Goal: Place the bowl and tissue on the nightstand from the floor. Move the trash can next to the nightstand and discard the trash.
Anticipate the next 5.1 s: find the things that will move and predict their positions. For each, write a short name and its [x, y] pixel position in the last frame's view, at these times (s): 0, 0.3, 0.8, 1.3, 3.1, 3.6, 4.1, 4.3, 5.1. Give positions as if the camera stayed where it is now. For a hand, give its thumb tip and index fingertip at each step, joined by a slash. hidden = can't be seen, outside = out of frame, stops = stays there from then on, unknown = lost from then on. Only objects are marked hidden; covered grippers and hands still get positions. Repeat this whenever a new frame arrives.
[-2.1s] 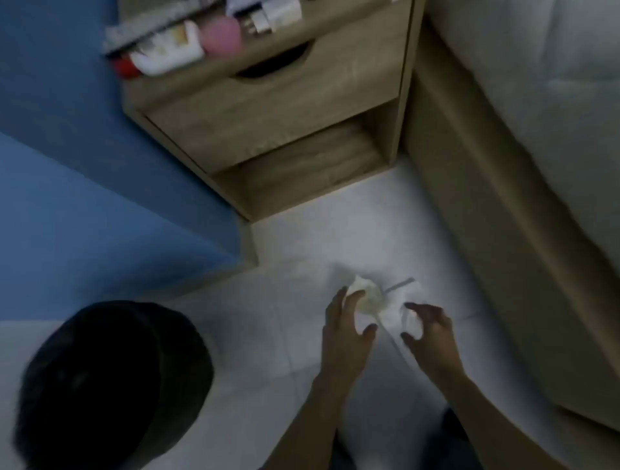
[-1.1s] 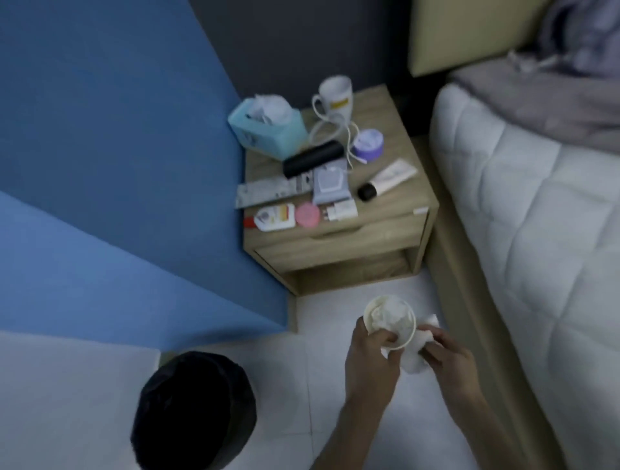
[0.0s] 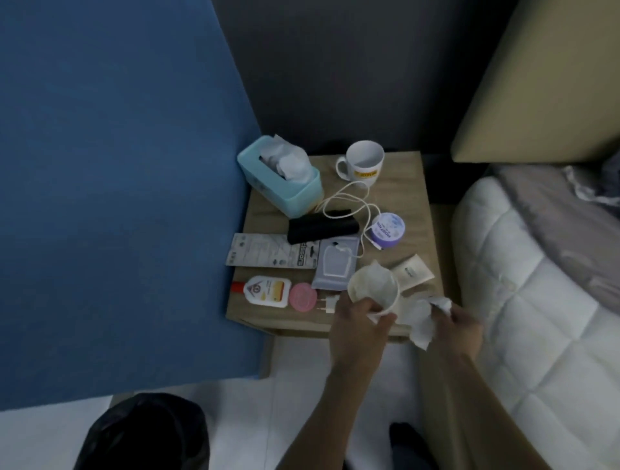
white paper cup stuffed with tissue: [374, 290] [390, 290] [388, 275] [374, 278] stops
crumpled white tissue: [421, 318] [424, 308] [416, 279] [427, 285] [397, 280] stops
trash can with black liner: [145, 436] [145, 436] [145, 436] [145, 436] [145, 436] [145, 436] [145, 436] [145, 440] [245, 442]
left hand: [394, 313]/[382, 306] [409, 310]/[395, 301] [407, 288]/[395, 280] [397, 304]/[382, 276] [293, 467]/[296, 440] outside outside outside outside
right hand: [434, 306]/[431, 306] [435, 302]/[430, 300] [419, 286]/[422, 269] [442, 293]/[448, 277] [317, 407]/[313, 434] [271, 456]/outside [202, 461]/[170, 452] [191, 466]/[166, 454] [304, 464]/[292, 458]

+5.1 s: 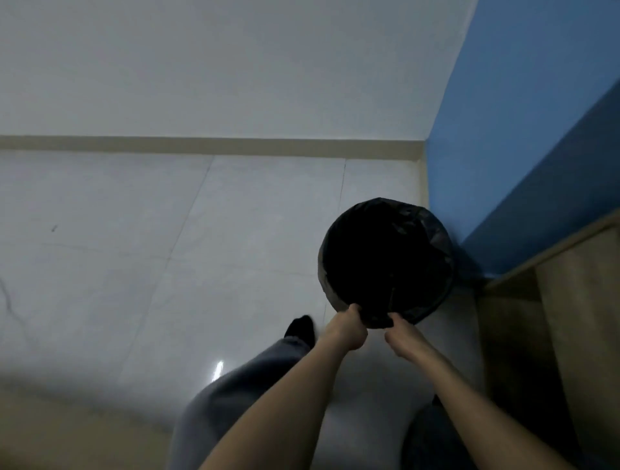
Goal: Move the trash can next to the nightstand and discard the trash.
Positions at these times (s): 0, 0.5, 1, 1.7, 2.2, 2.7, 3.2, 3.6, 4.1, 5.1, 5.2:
white paper cup stuffed with tissue: outside outside outside outside outside [434, 316] [395, 331] [402, 355] stops
crumpled white tissue: outside outside outside outside outside [387, 327] [364, 323] [387, 333] stops
trash can with black liner: [386, 262] [388, 348] [390, 356] stops
left hand: [353, 325]/[355, 310] [381, 440]/[377, 412] outside outside outside [383, 357]/[392, 334] [375, 349]/[358, 320] [361, 375]/[356, 350] [442, 349]/[446, 327] outside outside
right hand: [390, 328]/[386, 313] [416, 438]/[419, 396] outside outside outside [432, 354]/[443, 344] [404, 346]/[409, 329] [436, 383]/[456, 369] [563, 350]/[554, 330] outside outside

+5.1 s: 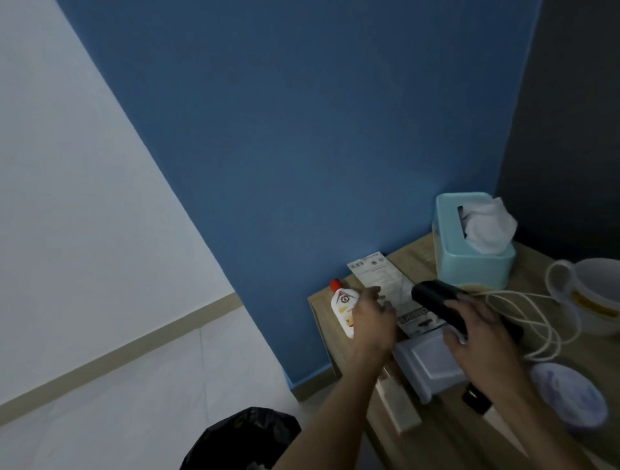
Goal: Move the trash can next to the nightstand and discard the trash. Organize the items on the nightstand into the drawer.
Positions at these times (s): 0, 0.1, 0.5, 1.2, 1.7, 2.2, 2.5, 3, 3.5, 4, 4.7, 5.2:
trash can with black liner: [242, 444] [242, 444] [242, 444] [242, 444] outside outside outside [227, 453] [213, 355] [207, 341] stops
scissors packaging card: [392, 289] [390, 286] [382, 278] [280, 345] outside outside outside [204, 353] stops
black glasses case: [460, 308] [462, 312] [469, 318] [460, 305] stops
left hand: [386, 304]/[379, 291] [387, 296]/[376, 291] [384, 294]/[383, 287] [242, 379]/[251, 354] outside outside outside outside [180, 393]/[189, 396] [226, 387]/[235, 388] outside/[410, 442] [393, 417]/[381, 410]
right hand: [442, 330]/[446, 301] [421, 319]/[426, 285] [414, 307]/[410, 283] [344, 338]/[356, 315] outside/[299, 458] outside outside [267, 452]/[271, 464] [236, 355]/[229, 367] [259, 343]/[264, 348] outside/[404, 416] outside/[405, 413]

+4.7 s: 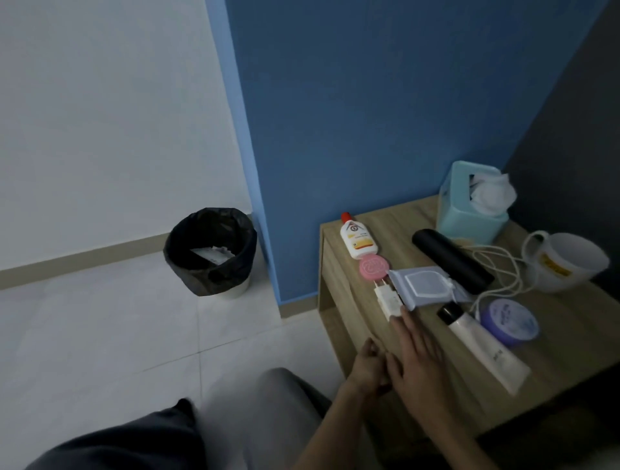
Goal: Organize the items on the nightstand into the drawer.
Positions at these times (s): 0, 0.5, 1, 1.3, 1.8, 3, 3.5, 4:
wooden nightstand drawer: [356, 334] [357, 324] [329, 344] [290, 356] [281, 348] stops
white charger plug: [388, 300] [388, 300] [388, 300] [388, 300] [397, 299] [361, 316] [308, 378] hidden
cream tube with black cap: [486, 348] [486, 348] [486, 348] [486, 348] [470, 334] [430, 351] [344, 375] [337, 380]
left hand: [383, 354]/[389, 339] [377, 323]/[366, 320] [335, 342]/[327, 330] [289, 356]/[281, 342] [408, 318]/[401, 281] [376, 334]/[379, 315] [335, 389]/[320, 374] [330, 391]/[324, 386]
right hand: [389, 354]/[392, 317] [387, 354]/[392, 317] [385, 353]/[392, 314] [387, 353]/[393, 316] [465, 362]/[472, 340] [423, 385]/[449, 353] [346, 385]/[360, 378] [330, 382]/[350, 380]

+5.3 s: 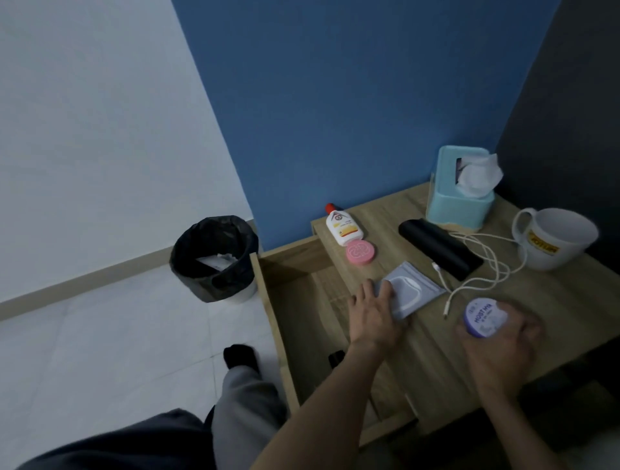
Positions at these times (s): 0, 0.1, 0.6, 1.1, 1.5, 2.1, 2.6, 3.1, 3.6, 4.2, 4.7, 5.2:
lavender wet wipes pack: [409, 290] [403, 299] [325, 323] [309, 328] stops
round purple jar: [484, 318] [468, 334] [353, 336] [338, 320] [332, 322] [340, 319] stops
round pink container: [360, 252] [360, 252] [360, 252] [360, 252] [360, 252] [360, 252] [363, 255] [359, 271] [330, 290] [298, 310] [299, 306] [300, 303]
black glasses case: [440, 248] [440, 248] [440, 248] [440, 248] [440, 248] [440, 248] [436, 243] [441, 240] [329, 307] [329, 306] [307, 284] [317, 288]
left hand: [406, 321]/[392, 291] [400, 333]/[385, 301] [334, 342]/[310, 327] [315, 341]/[290, 331] [324, 335]/[292, 327] [329, 261]/[316, 244] [372, 263]/[359, 244] [366, 279]/[353, 256] [335, 334]/[316, 326] [300, 317]/[286, 303] [299, 293]/[295, 292] [350, 240]/[343, 217]
right hand: [453, 331]/[498, 309] [439, 349]/[484, 324] [331, 357]/[352, 313] [327, 332]/[339, 304] [327, 343]/[330, 306] [353, 266]/[349, 253] [427, 255]/[447, 242] [438, 256]/[461, 237] [320, 333]/[341, 299] [324, 322]/[339, 305] [304, 294]/[318, 273] [378, 270]/[372, 256]

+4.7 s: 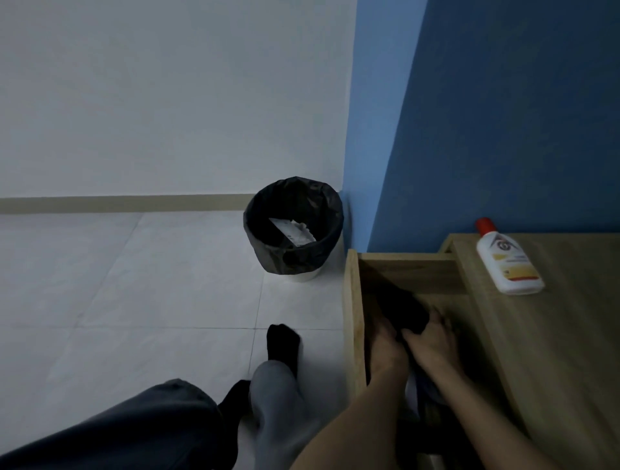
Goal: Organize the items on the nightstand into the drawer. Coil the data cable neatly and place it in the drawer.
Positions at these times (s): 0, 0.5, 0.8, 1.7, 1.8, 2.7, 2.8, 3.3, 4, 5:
black glasses case: [402, 307] [425, 327] stops
white glue bottle with red cap: [508, 261] [508, 261] [508, 256] [546, 359] [543, 365] [443, 434] [446, 454] [421, 456] outside hidden
left hand: [401, 325]/[390, 316] [532, 294]/[527, 253] [547, 313]/[548, 279] [573, 409]/[531, 364] [572, 417]/[526, 357] outside/[417, 426] outside/[415, 441] outside outside/[555, 410] unknown
right hand: [405, 327]/[430, 305] [601, 381]/[597, 352] outside outside outside [507, 435]/[511, 385] [506, 431]/[508, 384] [508, 432]/[505, 383] outside/[606, 415] unknown

